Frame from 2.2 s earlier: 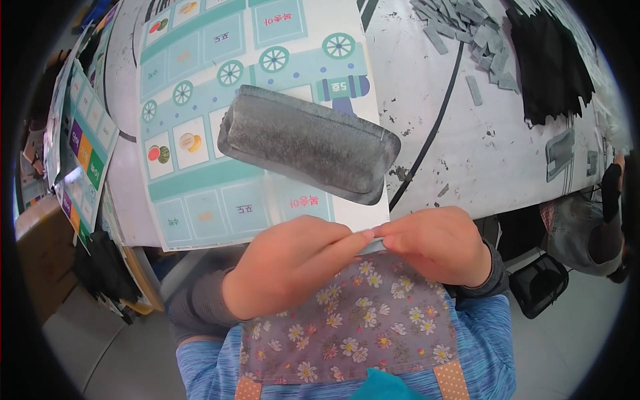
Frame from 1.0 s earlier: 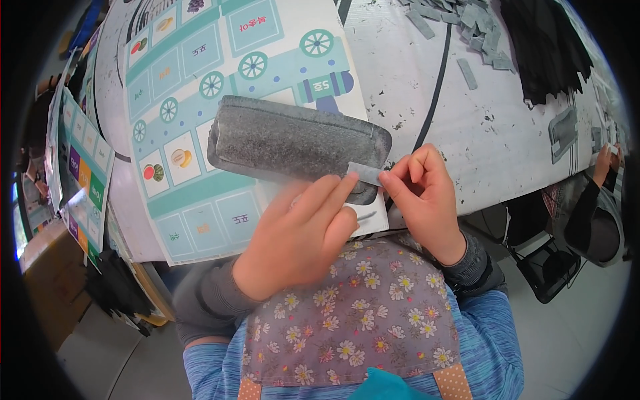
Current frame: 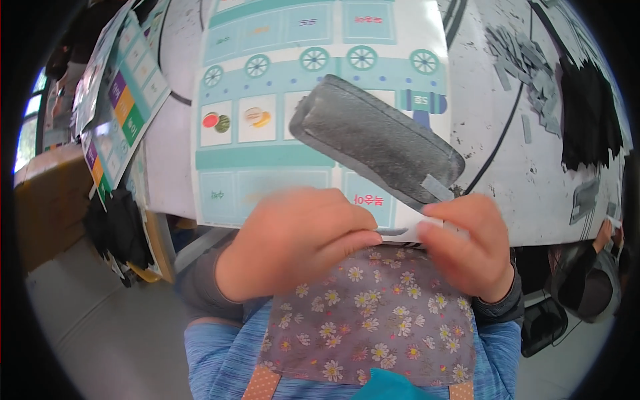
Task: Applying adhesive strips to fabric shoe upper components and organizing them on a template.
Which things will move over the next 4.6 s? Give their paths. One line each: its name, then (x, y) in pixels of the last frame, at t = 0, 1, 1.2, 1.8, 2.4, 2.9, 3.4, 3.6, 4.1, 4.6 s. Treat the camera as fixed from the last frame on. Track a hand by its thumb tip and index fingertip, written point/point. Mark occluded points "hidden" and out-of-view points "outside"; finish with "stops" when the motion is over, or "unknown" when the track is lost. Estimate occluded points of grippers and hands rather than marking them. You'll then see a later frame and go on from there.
small gray strip: (394, 232) (313, 111) (310, 111) (313, 111) (319, 111) (318, 110) (321, 110) (325, 107) (320, 111) (318, 114)
left hand: (363, 241)/(364, 231) (299, 88)/(300, 94) (299, 86)/(301, 91) (306, 102)/(305, 89) (307, 101)/(303, 92) (306, 100)/(302, 90) (312, 110)/(304, 87) (315, 109)/(307, 86) (317, 111)/(302, 86) (311, 108)/(299, 88)
right hand: (431, 236)/(430, 228) (339, 119)/(335, 113) (339, 123)/(339, 122) (338, 123)/(338, 120) (346, 122)/(338, 114) (346, 127)/(343, 122) (359, 131)/(335, 117) (355, 129)/(347, 122) (483, 164)/(483, 157) (454, 191)/(457, 188)

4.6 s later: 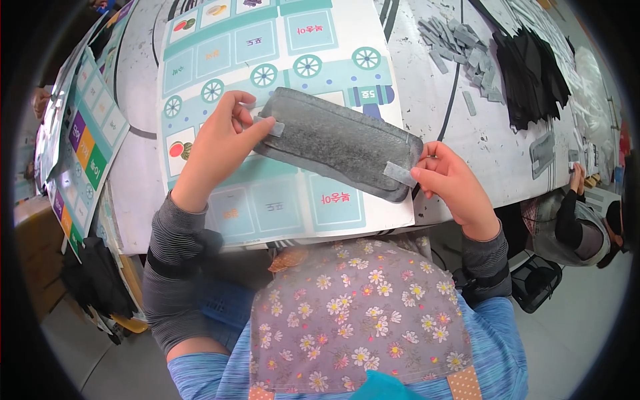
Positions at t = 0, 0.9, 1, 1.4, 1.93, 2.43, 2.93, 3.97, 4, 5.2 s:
gray felt pad: (338, 143) (343, 143) (339, 142) (417, 98) (472, 155) (489, 149) (482, 145) stops
train-print poster board: (280, 110) (280, 110) (280, 110) (280, 110) (280, 110) (280, 110) (265, 102) (240, 56) (225, 56) (51, 117)
train-print poster board: hidden (58, 105) (58, 105) (58, 105) (58, 105) (58, 105) (58, 105) (41, 117) (39, 115) (226, 89)
small gray strip: (400, 174) (395, 179) (392, 177) (504, 150) (514, 172) hidden hidden hidden hidden hidden
small gray strip: (273, 128) (272, 133) (272, 130) (351, 138) (426, 152) (456, 149) hidden hidden hidden hidden
left hand: (267, 123)/(252, 106) (272, 132)/(253, 110) (269, 127)/(253, 108) (240, 102)/(254, 104) (230, 100)/(240, 100) (223, 135)/(223, 117) (180, 200)/(170, 193) (54, 145)/(57, 135) (52, 150)/(54, 140) (123, 222)/(117, 203)
right hand: (413, 171)/(416, 169) (391, 177)/(386, 161) (391, 178)/(385, 157) (486, 142)/(490, 117) (512, 169)/(518, 159) (527, 162)/(543, 159) (417, 156)/(405, 145) (424, 101)/(411, 59) (410, 89)/(396, 48) (465, 69)/(461, 71)

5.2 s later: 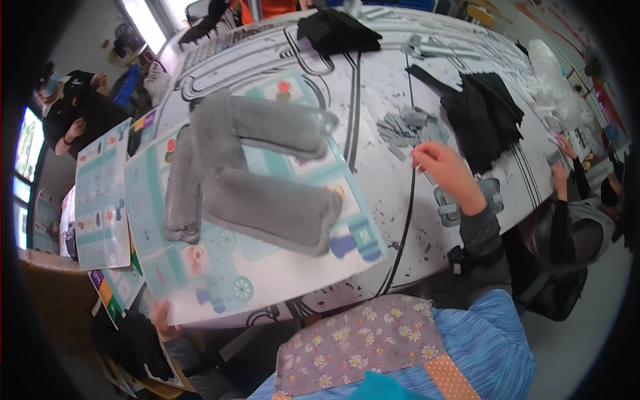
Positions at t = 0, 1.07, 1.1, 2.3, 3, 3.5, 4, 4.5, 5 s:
train-print poster board: (250, 205) (259, 242) (257, 253) stops
gray felt pad: (270, 210) (270, 256) stops
gray felt pad: (217, 132) (257, 176) stops
gray felt pad: (282, 125) (310, 197) stops
gray felt pad: (184, 188) (215, 207) stops
left hand: (168, 301)/(162, 285) (166, 282)/(157, 275) (173, 287)/(166, 280) (291, 309)/(293, 299) (296, 306)/(298, 290) (293, 304)/(297, 288) (288, 305)/(292, 290) (270, 311)/(271, 303) (259, 305)/(258, 298)
right hand: (417, 155)/(416, 157) (406, 146)/(409, 141) (403, 149)/(406, 144) (316, 296)/(326, 294) (318, 300)/(330, 292) (339, 303)/(313, 293) (344, 307)/(321, 299) (405, 194)/(401, 180) (444, 169)/(440, 160)

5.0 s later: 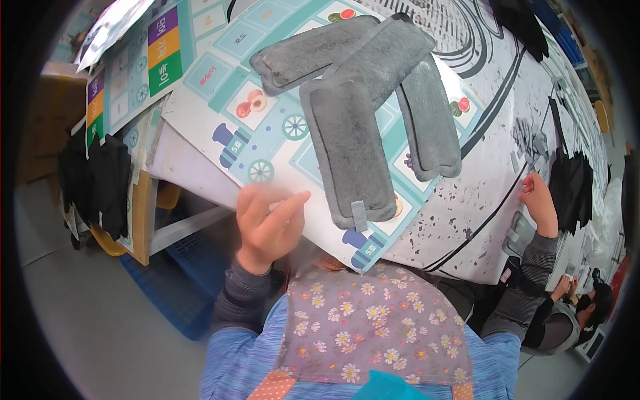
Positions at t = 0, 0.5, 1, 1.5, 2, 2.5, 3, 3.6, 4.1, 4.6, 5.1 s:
small gray strip: hidden hidden (459, 23) (426, 14) (416, 22) (413, 24) (409, 26) (406, 29) (414, 30) stops
left hand: (293, 203)/(302, 196) (293, 174)/(301, 165) (286, 168)/(292, 160) (283, 175)/(288, 166) (283, 176)/(288, 166) (284, 176)/(289, 166) (284, 174)/(289, 164) (287, 173)/(292, 164) (305, 198)/(314, 192) (304, 199)/(311, 192) (306, 207)/(317, 199)
right hand: (522, 196)/(525, 187) (541, 155)/(542, 151) (466, 23)/(460, 22) (421, 17)/(419, 16) (411, 23)/(409, 22) (408, 26)/(406, 24) (400, 30)/(412, 26) (399, 36)/(411, 28) (413, 26)/(422, 17) (524, 165)/(530, 154) (525, 151)/(531, 145)

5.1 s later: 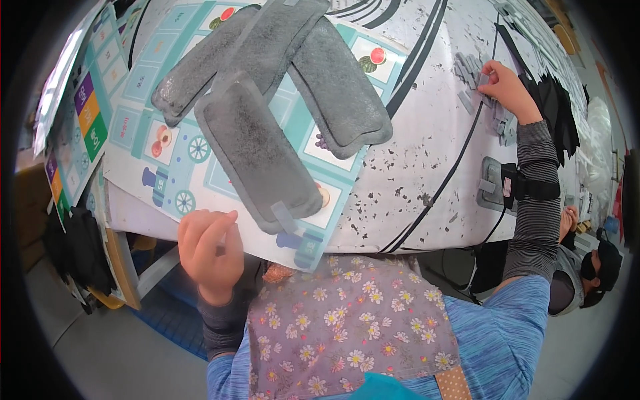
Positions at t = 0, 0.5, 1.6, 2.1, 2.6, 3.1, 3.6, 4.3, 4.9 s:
small gray strip: (478, 90) (378, 125) (356, 141) stops
small gray strip: hidden hidden hidden hidden hidden (429, 68) (444, 56) (181, 96) (177, 103)
left hand: (230, 222)/(232, 214) (310, 212)/(323, 196) (353, 202)/(360, 157) (352, 201)/(359, 156) (351, 200)/(361, 158) (252, 232)/(268, 226) (158, 136)/(155, 128) (159, 135)/(157, 124) (168, 135)/(166, 116)
right hand: (482, 87)/(487, 79) (390, 111)/(380, 105) (353, 126)/(360, 122) (356, 120)/(364, 116) (353, 92)/(367, 74) (435, 63)/(435, 54) (442, 55)/(445, 47) (192, 77)/(194, 74) (190, 85)/(194, 77)

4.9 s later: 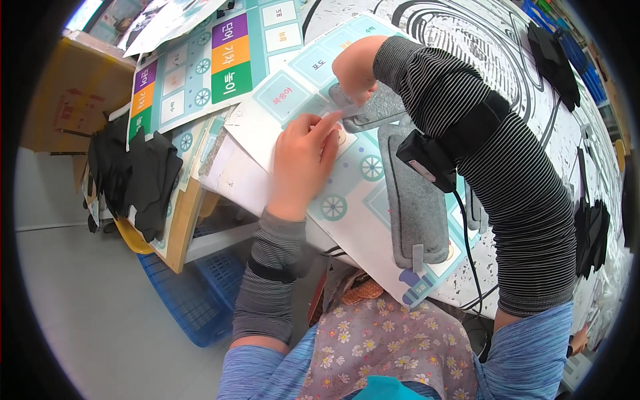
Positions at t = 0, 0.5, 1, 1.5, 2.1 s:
right hand: (367, 102)/(370, 96) (365, 102)/(365, 93) (345, 94)/(347, 91) (351, 93)/(351, 92) (532, 175)/(532, 176)

